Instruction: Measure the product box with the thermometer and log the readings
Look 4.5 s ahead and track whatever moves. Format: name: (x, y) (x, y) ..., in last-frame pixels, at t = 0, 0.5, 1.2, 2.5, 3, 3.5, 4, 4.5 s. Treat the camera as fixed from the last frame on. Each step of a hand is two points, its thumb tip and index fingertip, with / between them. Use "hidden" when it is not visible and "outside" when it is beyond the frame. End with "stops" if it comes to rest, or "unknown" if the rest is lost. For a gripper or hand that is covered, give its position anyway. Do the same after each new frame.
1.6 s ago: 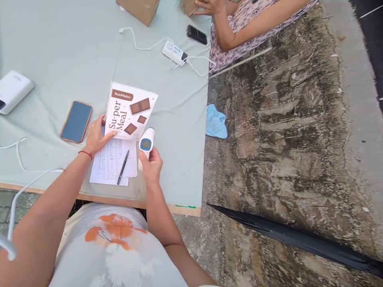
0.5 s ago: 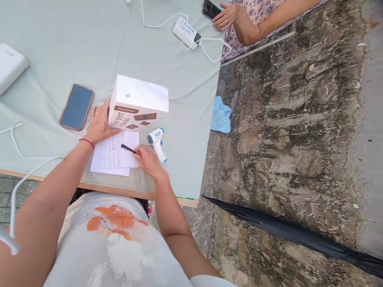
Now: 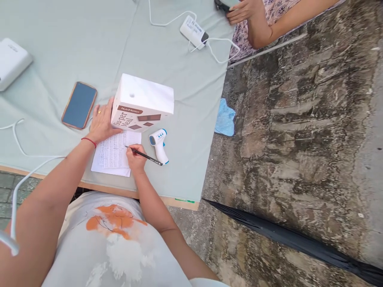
white Super Meal product box: (142, 103) (142, 103) (142, 103) (142, 103) (142, 103) (142, 102) (140, 95) (138, 93)
black pen: (144, 155) (140, 155) (140, 155) (142, 156) (143, 156) (147, 158) (127, 159) (123, 145)
left hand: (121, 131)/(114, 99) (122, 132)/(115, 100) (121, 132)/(115, 100) (122, 132)/(116, 100) (123, 132)/(116, 101) (125, 130)/(114, 100) (120, 120)/(110, 101) (118, 116)/(111, 103)
right hand: (128, 147)/(128, 148) (126, 148)/(125, 150) (126, 148)/(126, 150) (128, 149)/(128, 150) (129, 148)/(129, 150) (134, 147)/(132, 149) (140, 152)/(134, 148) (153, 147)/(161, 142)

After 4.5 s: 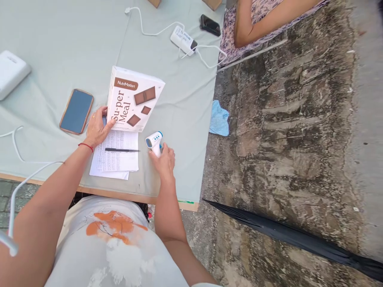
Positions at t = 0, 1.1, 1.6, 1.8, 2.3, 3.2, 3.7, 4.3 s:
white Super Meal product box: (134, 99) (132, 99) (134, 98) (134, 99) (136, 103) (139, 105) stops
white and blue infrared thermometer: (155, 144) (136, 132) (140, 136) (148, 139) (152, 144) (154, 147) stops
black pen: (122, 150) (122, 150) (122, 150) (122, 150) (122, 150) (151, 148) (141, 159) (140, 159)
left hand: (116, 121)/(109, 108) (114, 120)/(108, 109) (119, 124)/(108, 108) (118, 124)/(108, 108) (118, 126)/(112, 106) (118, 134)/(112, 107) (120, 132)/(113, 108) (121, 132)/(113, 108)
right hand: (151, 150)/(159, 145) (131, 138)/(128, 140) (132, 141)/(130, 140) (137, 144)/(135, 145) (146, 151)/(154, 145) (136, 154)/(137, 154) (126, 153)/(125, 154) (125, 153)/(124, 155)

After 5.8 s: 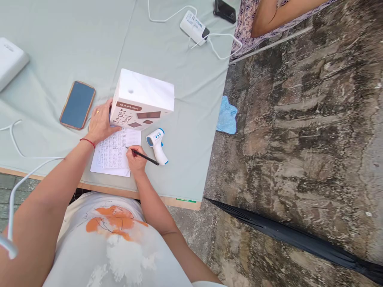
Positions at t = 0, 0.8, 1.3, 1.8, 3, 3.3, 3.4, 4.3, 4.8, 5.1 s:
white Super Meal product box: (142, 100) (142, 99) (137, 93) (134, 94) (132, 94) (133, 94) (132, 93) (136, 95) (140, 100) (141, 102)
white and blue infrared thermometer: (157, 145) (157, 145) (157, 145) (155, 139) (137, 129) (138, 128) (137, 129) (156, 143) (158, 148) (158, 148)
black pen: (143, 155) (143, 156) (129, 163) (120, 160) (120, 160) (120, 160) (120, 160) (120, 160) (120, 160) (120, 157)
left hand: (125, 127)/(115, 102) (125, 126)/(115, 103) (119, 118)/(108, 97) (116, 114)/(108, 102) (114, 113)/(110, 103) (117, 115)/(110, 104) (119, 118)/(110, 103) (119, 119)/(110, 99) (121, 122)/(114, 103) (122, 125)/(115, 105)
right hand: (129, 149)/(128, 151) (130, 149)/(129, 151) (135, 154)/(129, 149) (145, 150)/(147, 143) (130, 134)/(130, 137) (130, 134)/(129, 138) (130, 133)/(129, 138) (147, 148)/(156, 143) (137, 152)/(136, 146) (128, 158)/(126, 157)

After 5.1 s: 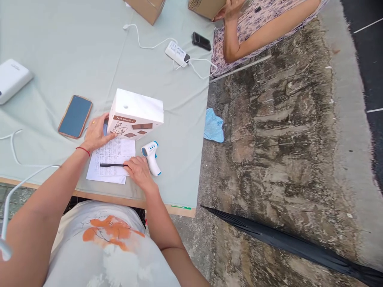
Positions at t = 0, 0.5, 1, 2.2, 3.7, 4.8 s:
black pen: (116, 165) (139, 166) (136, 166) (136, 166) (138, 166) (124, 172)
left hand: (119, 134)/(111, 116) (117, 138)/(112, 117) (119, 138)/(113, 117) (118, 138)/(113, 117) (118, 138)/(112, 116) (115, 127)/(107, 115)
right hand: (125, 166)/(122, 166) (125, 158)/(125, 158) (122, 159)/(121, 161) (123, 159)/(122, 162) (125, 160)/(124, 162) unknown

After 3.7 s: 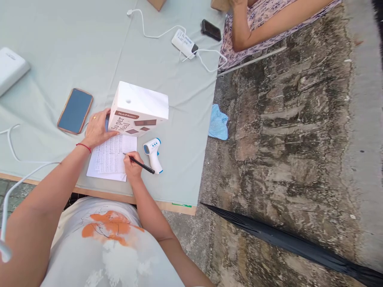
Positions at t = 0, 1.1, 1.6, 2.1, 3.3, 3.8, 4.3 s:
white Super Meal product box: (138, 108) (134, 102) stops
white and blue infrared thermometer: (153, 154) (153, 154) (153, 154) (153, 154) (134, 135) stops
black pen: (139, 163) (125, 169) stops
left hand: (119, 133)/(113, 111) (116, 123)/(108, 109) stops

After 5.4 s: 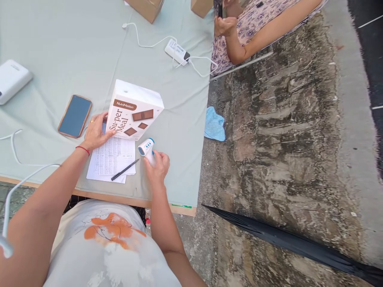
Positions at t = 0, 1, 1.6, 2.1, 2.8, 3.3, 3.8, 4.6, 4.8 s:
white Super Meal product box: (133, 109) (136, 117) (137, 116) (136, 117) (136, 116) (136, 116) (136, 116) (126, 108) (122, 109)
black pen: (125, 170) (139, 163) (136, 164) (137, 164) (137, 164) (138, 164) (139, 164) (123, 166) (121, 165)
left hand: (118, 132)/(111, 114) (117, 142)/(113, 116) (117, 142)/(114, 116) (117, 142)/(113, 117) (117, 142)/(113, 117) (117, 141)/(112, 116) (118, 141)/(112, 116) (111, 126)/(103, 110) (108, 124)/(103, 111)
right hand: (145, 157)/(149, 152) (124, 157)/(126, 159) (121, 158)/(124, 161) (122, 159)/(124, 161) (124, 159)/(126, 161) (125, 159)/(126, 161) (125, 159)/(127, 161) (129, 159)/(121, 154) (138, 157)/(139, 146)

